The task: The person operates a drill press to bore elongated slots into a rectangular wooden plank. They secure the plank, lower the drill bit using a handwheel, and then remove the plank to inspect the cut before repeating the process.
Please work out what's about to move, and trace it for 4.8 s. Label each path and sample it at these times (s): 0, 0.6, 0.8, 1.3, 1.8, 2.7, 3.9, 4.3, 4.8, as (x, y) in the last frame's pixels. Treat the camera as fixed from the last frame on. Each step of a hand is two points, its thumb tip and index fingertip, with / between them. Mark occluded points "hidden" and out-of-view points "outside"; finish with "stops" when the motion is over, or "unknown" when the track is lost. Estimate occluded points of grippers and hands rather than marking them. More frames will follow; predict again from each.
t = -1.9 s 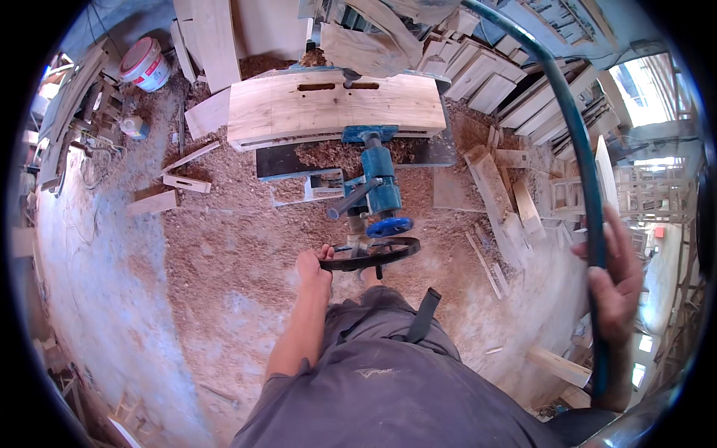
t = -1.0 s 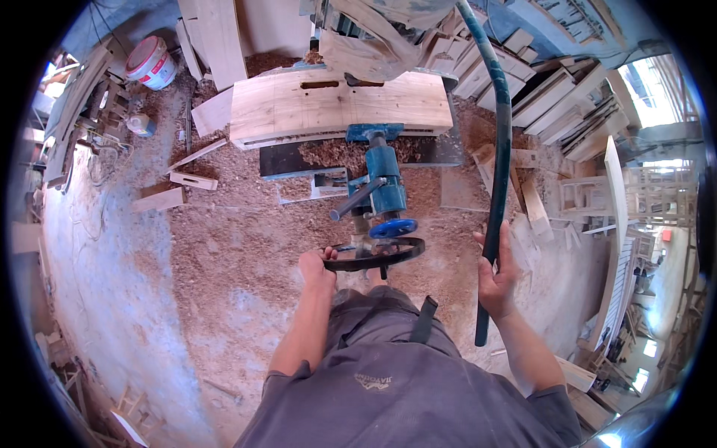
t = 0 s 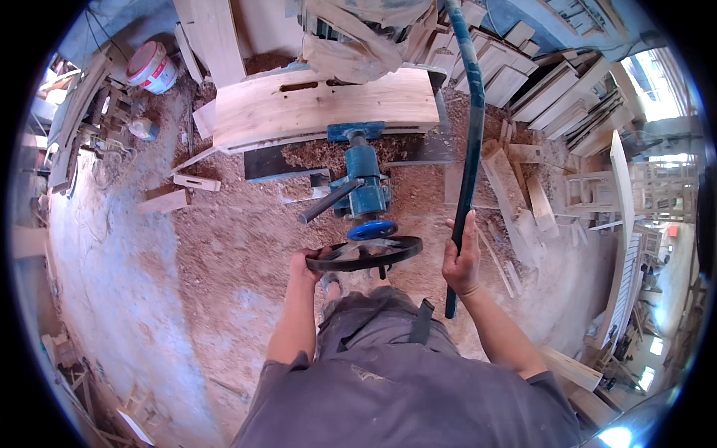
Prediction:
wooden plank with two slots: (325, 108) (325, 108) (325, 108) (325, 108) (325, 108) (325, 108) (325, 112) (313, 121) (286, 121)
black handwheel: (366, 253) (375, 253) (378, 253) (382, 252) (380, 251) (380, 252) (374, 251) stops
long teal feed lever: (475, 140) (485, 142) (486, 144) (485, 147) (485, 151) (498, 153) hidden hidden hidden
left hand: (313, 250)/(317, 249) (320, 253)/(320, 248) (324, 253)/(328, 252) (323, 255)/(322, 253) (320, 252)/(318, 250) (320, 246)/(318, 241) (220, 117)/(227, 115) (231, 119)/(243, 123) (200, 130)/(212, 130)
right hand: (455, 243)/(472, 211) (466, 243)/(484, 211) (468, 242)/(486, 211) (469, 242)/(487, 210) (471, 243)/(488, 210) (485, 244)/(503, 211) (299, 215)/(305, 199) (316, 202)/(344, 188) (391, 251)/(410, 246)

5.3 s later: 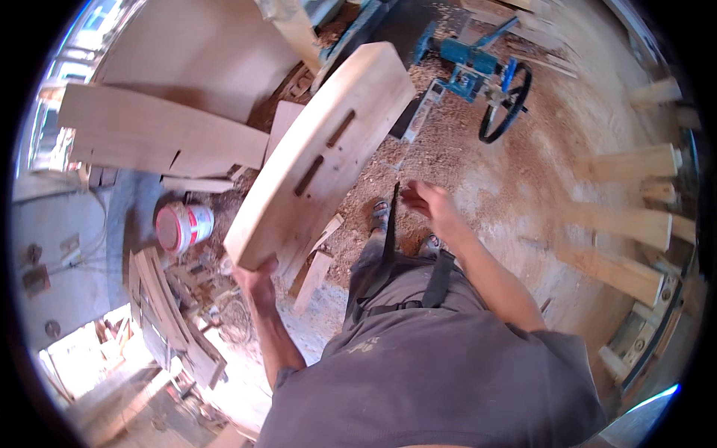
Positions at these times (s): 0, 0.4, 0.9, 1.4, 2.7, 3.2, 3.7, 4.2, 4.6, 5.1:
wooden plank with two slots: (320, 160) (347, 187) (320, 172) (312, 183) (552, 284) (537, 286) (537, 325) (555, 340) (567, 346) (560, 341)
left hand: (266, 258)/(246, 238) (273, 275)/(262, 271) (281, 276)/(252, 250) (255, 271)/(258, 247) (434, 267)/(457, 253) (495, 240)/(496, 237) (554, 288)/(544, 284) (569, 308)/(564, 304) (577, 320)/(571, 316) (550, 337)/(538, 326)
right hand: (417, 184)/(407, 185) (374, 157)/(353, 155) (377, 160)/(347, 160) (350, 155)/(346, 145) (558, 324)/(577, 311) (541, 312)/(537, 308) (518, 347)/(518, 337) (541, 361)/(539, 351) (544, 366)/(543, 355) (572, 342)/(567, 334)

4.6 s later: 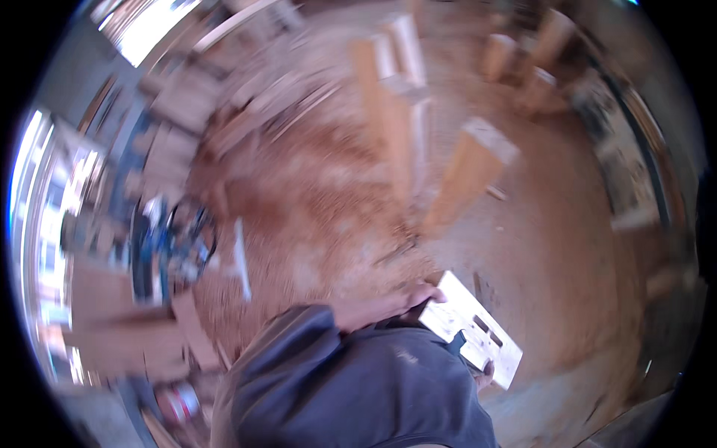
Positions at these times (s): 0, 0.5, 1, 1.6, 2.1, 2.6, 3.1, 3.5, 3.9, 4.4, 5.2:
wooden plank with two slots: (473, 332) (466, 338) (410, 337) (366, 381) (295, 434) outside outside outside outside outside outside
left hand: (443, 300)/(441, 300) (423, 347)/(413, 342) (372, 379)/(374, 372) (368, 409)/(361, 403) outside outside outside outside outside outside outside
right hand: (495, 359)/(488, 348) (512, 303)/(502, 300) (456, 268)/(448, 269) (382, 318)/(381, 327) (282, 391)/(286, 390) outside outside outside outside outside outside

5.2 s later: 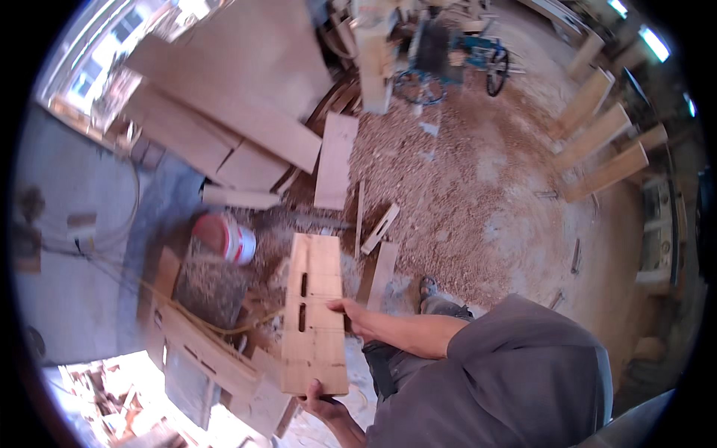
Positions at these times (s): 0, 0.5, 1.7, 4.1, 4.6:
wooden plank with two slots: (315, 314) (421, 175) (432, 67) (440, 40) (440, 40)
black handwheel: (497, 71) (497, 71) (497, 71) (496, 87) (497, 83)
left hand: (316, 385)/(300, 372) (399, 252)/(391, 243) (421, 103)/(420, 111) (485, 118)/(484, 120) (487, 114)/(484, 117)
right hand: (327, 303)/(320, 309) (438, 175)/(431, 180) (470, 80)/(467, 84) (543, 5)/outside outside

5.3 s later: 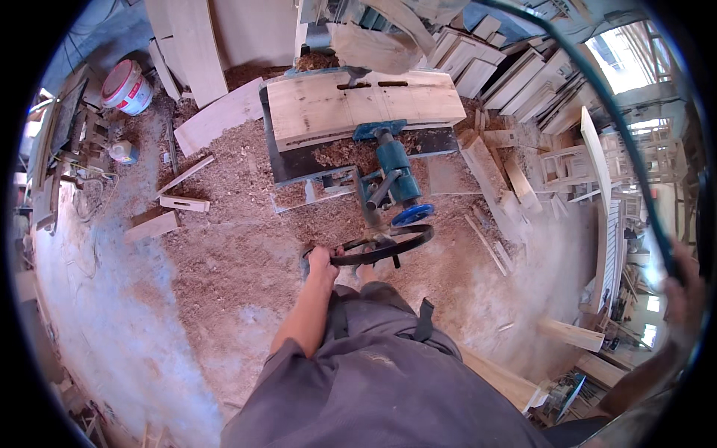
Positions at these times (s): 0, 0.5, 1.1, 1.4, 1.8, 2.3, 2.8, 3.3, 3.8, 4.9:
black handwheel: (382, 244) (374, 245) (375, 245) (375, 245) (375, 244) (377, 242) (381, 242) (393, 238) (398, 238) (405, 236)
long teal feed lever: (616, 119) (601, 130) (583, 126) (566, 130) (560, 136) (539, 143) (541, 143) (545, 144) (547, 151) hidden

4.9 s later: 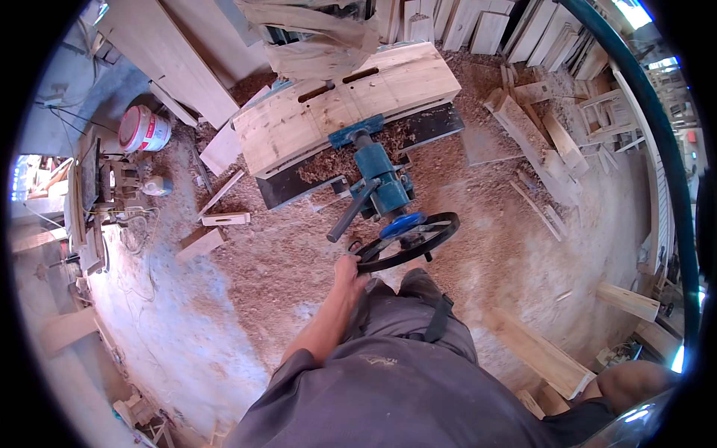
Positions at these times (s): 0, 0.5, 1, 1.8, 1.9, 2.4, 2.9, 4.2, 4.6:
long teal feed lever: hidden (578, 127) (517, 105) (595, 99) (568, 98) (566, 91) (511, 97) (474, 99) (477, 99)

